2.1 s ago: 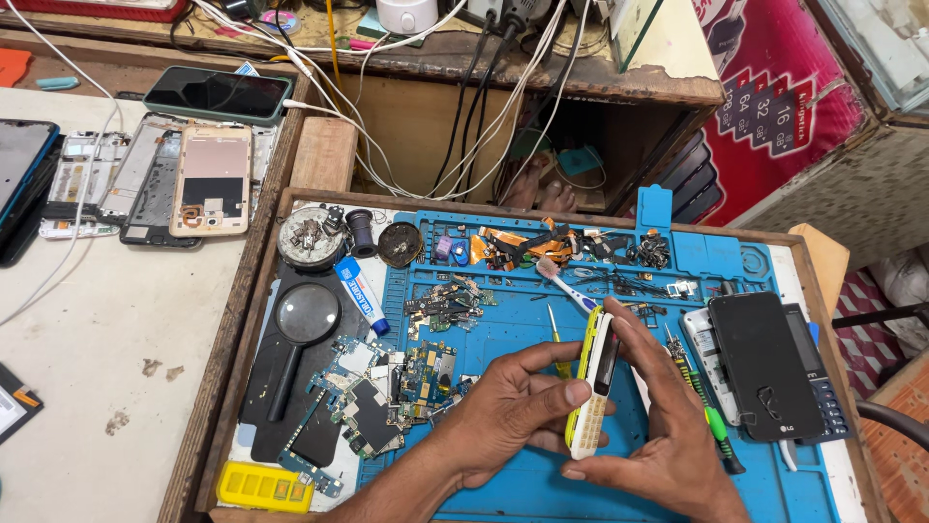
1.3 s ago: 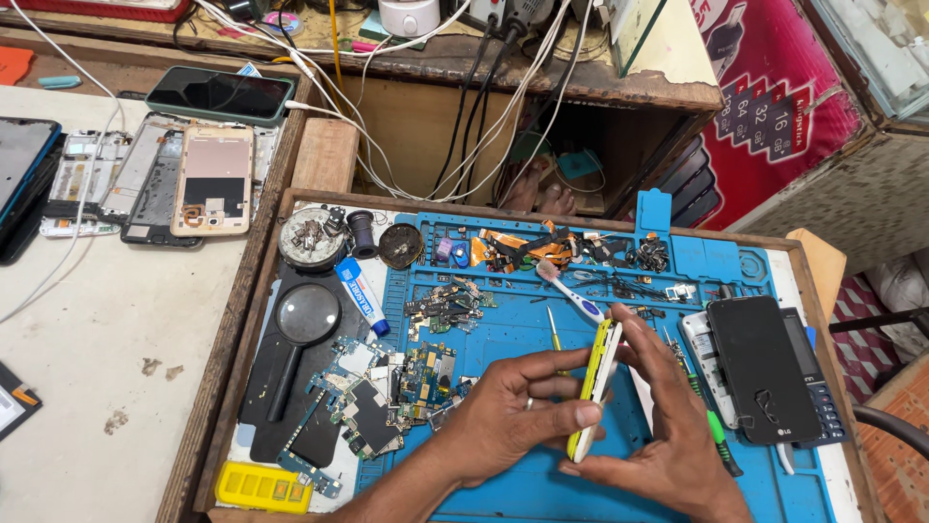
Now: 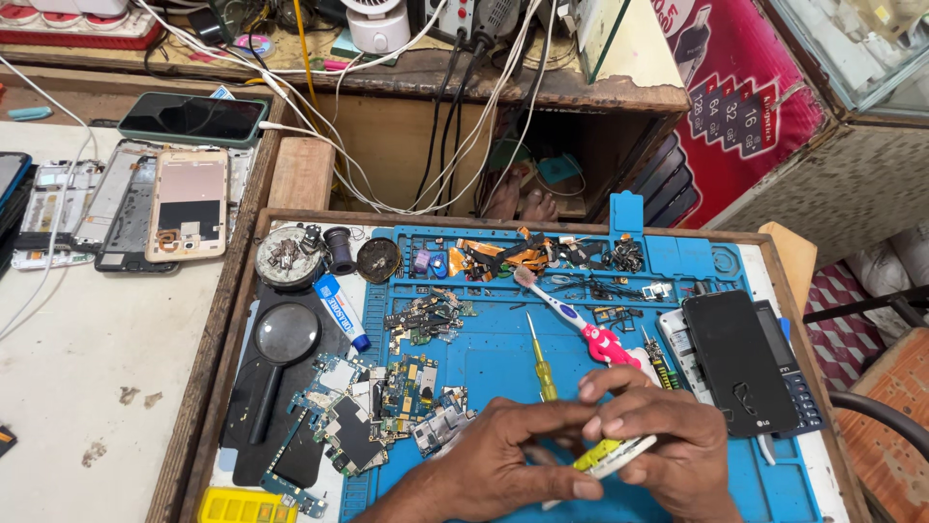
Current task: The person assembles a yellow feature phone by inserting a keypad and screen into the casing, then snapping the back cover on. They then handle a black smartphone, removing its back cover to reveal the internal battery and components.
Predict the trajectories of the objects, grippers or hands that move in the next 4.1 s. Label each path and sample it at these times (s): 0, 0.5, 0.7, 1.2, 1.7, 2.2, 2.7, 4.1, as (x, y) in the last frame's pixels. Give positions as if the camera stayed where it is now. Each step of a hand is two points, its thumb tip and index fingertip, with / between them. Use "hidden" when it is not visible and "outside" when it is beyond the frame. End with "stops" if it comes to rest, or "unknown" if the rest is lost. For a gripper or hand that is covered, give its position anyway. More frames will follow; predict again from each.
yellow feature phone body: (597, 453) (564, 418) (565, 419) (544, 404) (536, 401) (524, 393) (523, 382) (559, 414)
white phone front cover with keypad: (620, 456) (595, 420) (614, 422) (639, 413) (638, 418) (634, 414) (642, 406) (582, 417)
left hand: (586, 493)/(602, 416) (581, 447)/(583, 375) (564, 402)/(594, 392) (536, 368)/(575, 373) (535, 361)/(557, 374) (512, 343)/(553, 342) (503, 339)/(540, 313) (573, 416)/(571, 351)
right hand: (623, 475)/(607, 425) (614, 407)/(606, 363) (637, 380)/(621, 345) (665, 352)/(624, 330) (655, 359)/(619, 336) (649, 350)/(611, 333) (654, 339)/(614, 328) (604, 384)/(605, 356)

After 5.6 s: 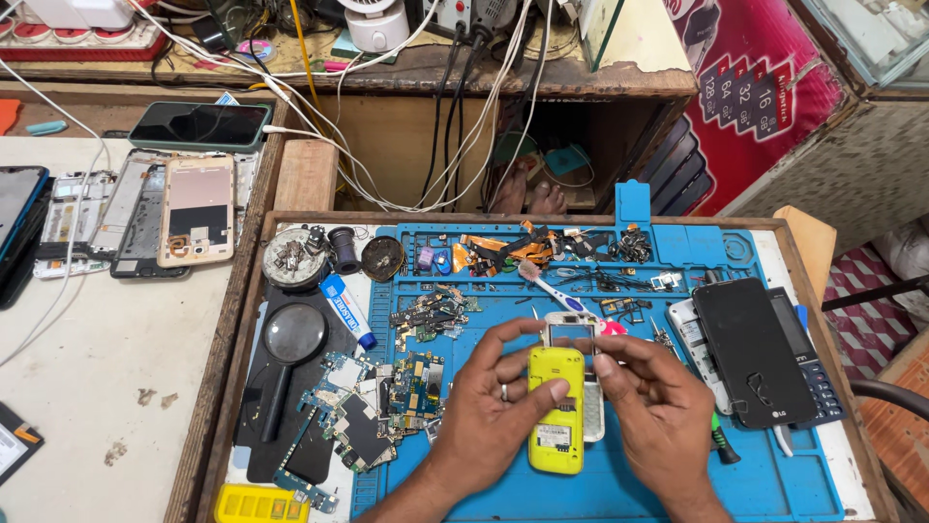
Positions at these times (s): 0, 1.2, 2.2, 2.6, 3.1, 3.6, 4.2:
yellow feature phone body: (556, 410) (493, 375) (490, 382) (489, 383) (490, 395) (487, 397) (507, 404)
white phone front cover with keypad: (581, 356) (569, 367) (509, 373) (507, 372) (517, 375) (527, 373) (627, 352)
left hand: (559, 389)/(544, 327) (467, 322)/(496, 289) (452, 321)/(494, 287) (458, 325)/(496, 289) (470, 329)/(491, 284) (439, 318)/(493, 288) (487, 331)/(518, 300)
right hand: (603, 369)/(601, 340) (598, 377)/(612, 328) (511, 433)/(527, 368) (503, 437)/(512, 380) (527, 435)/(531, 371) (543, 423)/(543, 367) (591, 390)/(601, 317)

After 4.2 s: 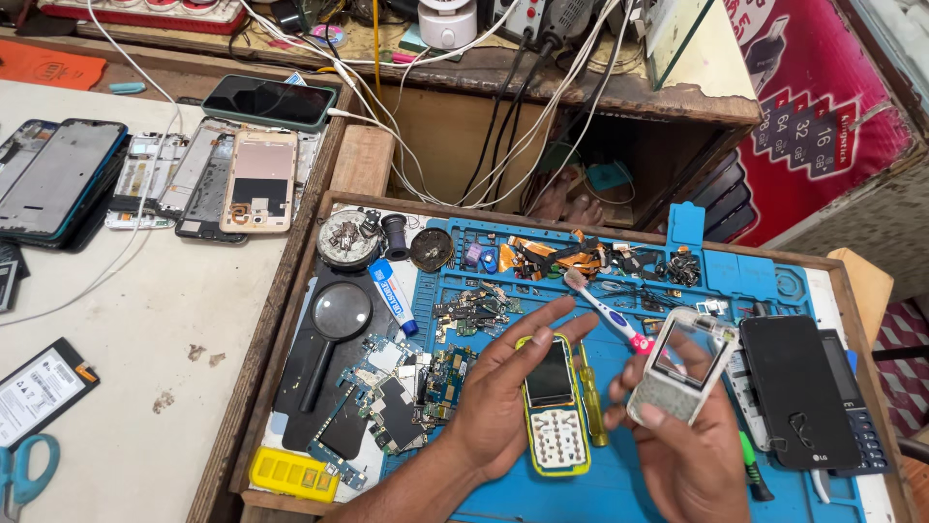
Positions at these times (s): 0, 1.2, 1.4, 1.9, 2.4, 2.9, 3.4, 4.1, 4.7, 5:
yellow feature phone body: (553, 405) (617, 399) (621, 398) (603, 399) (608, 412) (614, 412) (605, 423) (598, 406) (609, 429) (626, 405)
white phone front cover with keypad: (681, 370) (690, 393) (701, 399) (711, 405) (714, 431) (701, 432) (709, 443) (709, 425) (727, 446) (722, 464)
left hand: (543, 330)/(572, 304) (603, 410)/(609, 377) (611, 418)/(617, 382) (607, 416)/(621, 385) (622, 429)/(629, 392) (621, 434)/(638, 381) (622, 442)/(613, 399) (606, 414)/(598, 390) (594, 400)/(644, 379) (605, 407)/(644, 373)
right hand: (641, 403)/(655, 332) (644, 400)/(638, 370) (652, 404)/(643, 379) (649, 412)/(648, 384) (636, 424)/(650, 402) (634, 419)/(644, 395) (637, 424)/(642, 403) (627, 425)/(641, 387) (637, 428)/(654, 390) (639, 422)/(677, 391)

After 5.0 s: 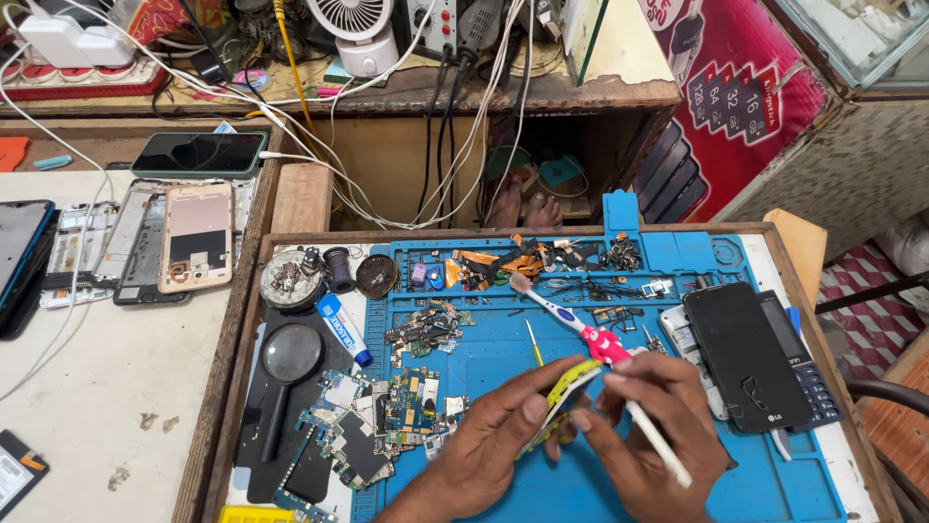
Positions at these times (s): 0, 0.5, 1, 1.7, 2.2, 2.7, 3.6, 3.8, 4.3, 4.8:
yellow feature phone body: (563, 401) (574, 405) (572, 397) (564, 391) (572, 405) (566, 416) (565, 428) (564, 428) (554, 420) (561, 422)
white phone front cover with keypad: (658, 443) (650, 448) (641, 457) (626, 475) (642, 476) (672, 453) (669, 437) (668, 438) (657, 435) (653, 426)
left hand: (536, 407)/(578, 366) (571, 436)/(583, 377) (566, 424)/(591, 382) (543, 406)/(578, 378) (556, 430)/(585, 389) (567, 448)/(590, 406) (544, 413)/(583, 418) (549, 414)/(581, 416) (530, 399)/(575, 409) (552, 407)/(580, 411)
right hand: (581, 415)/(609, 379) (580, 416)/(603, 400) (577, 413)/(595, 392) (568, 424)/(594, 401) (584, 414)/(599, 400) (587, 416)/(620, 389) (587, 437)/(595, 394) (588, 435)/(595, 391) (584, 434)/(589, 385) (587, 425)/(590, 379)

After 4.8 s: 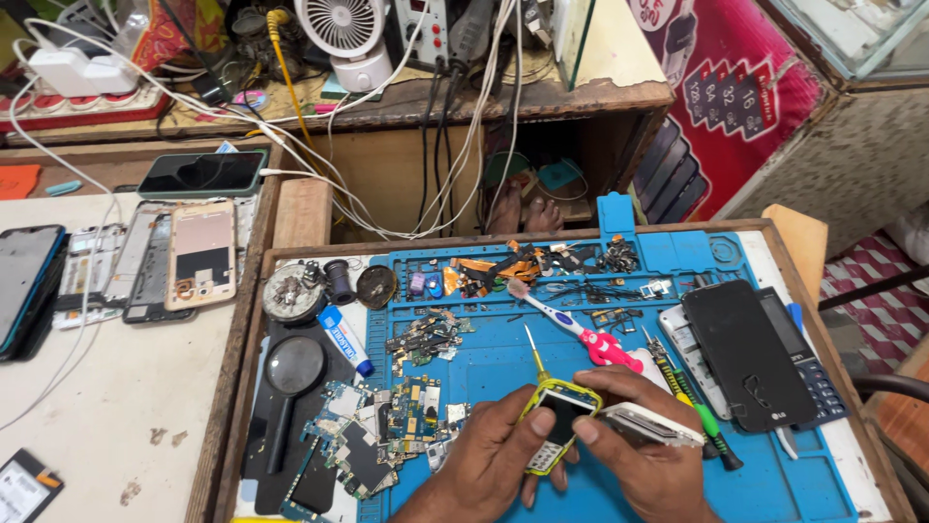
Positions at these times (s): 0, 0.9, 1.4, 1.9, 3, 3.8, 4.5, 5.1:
yellow feature phone body: (557, 426) (563, 421) (543, 409) (533, 382) (533, 383) (534, 388) (566, 403) (576, 423)
white phone front cover with keypad: (650, 426) (663, 429) (630, 382) (609, 363) (550, 375) (548, 386) (573, 408) (589, 428)
left hand: (546, 411)/(575, 414) (565, 449)/(567, 409) (541, 405)/(571, 391) (498, 365)/(550, 356) (516, 384)/(537, 340) (525, 389)/(543, 348) (559, 435)/(564, 385) (567, 454)/(566, 407)
right hand: (584, 427)/(586, 381) (586, 432)/(585, 397) (570, 401)/(574, 340) (618, 357)/(584, 337) (535, 419)/(561, 350) (550, 407)/(546, 362) (582, 420)/(572, 376) (581, 435)/(577, 406)

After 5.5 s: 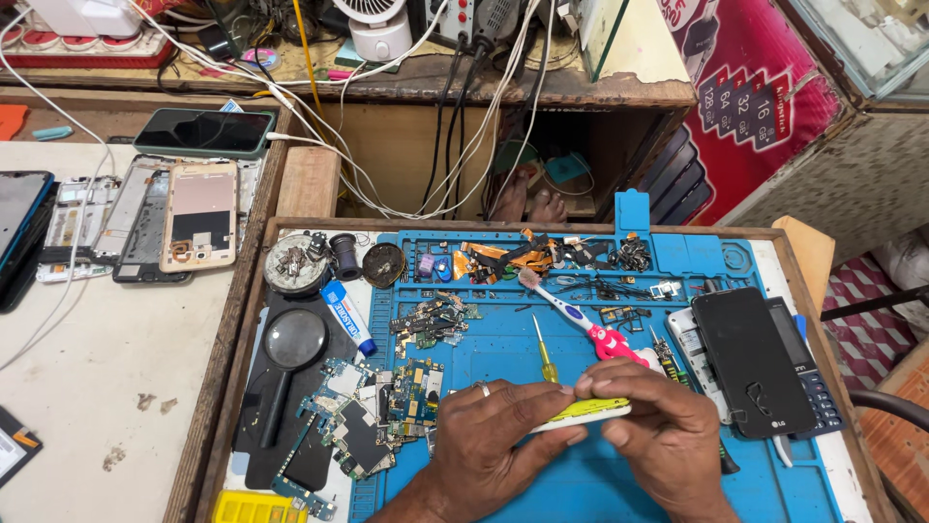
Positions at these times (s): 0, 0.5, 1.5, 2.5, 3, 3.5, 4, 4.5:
yellow feature phone body: (585, 410) (589, 418) (590, 407) (570, 410) (572, 417) (572, 423) (589, 400) (599, 409)
left hand: (581, 440)/(567, 399) (579, 444)/(575, 407) (572, 430)/(582, 375) (556, 435)/(557, 390) (563, 436)/(566, 408) (564, 443)/(567, 421) (564, 424)/(564, 390) (569, 424)/(574, 394)
right hand: (607, 427)/(602, 390) (601, 432)/(602, 407) (599, 433)/(616, 402) (581, 438)/(595, 398) (577, 441)/(583, 407) (579, 439)/(586, 409) (601, 428)/(607, 395) (599, 430)/(601, 389)

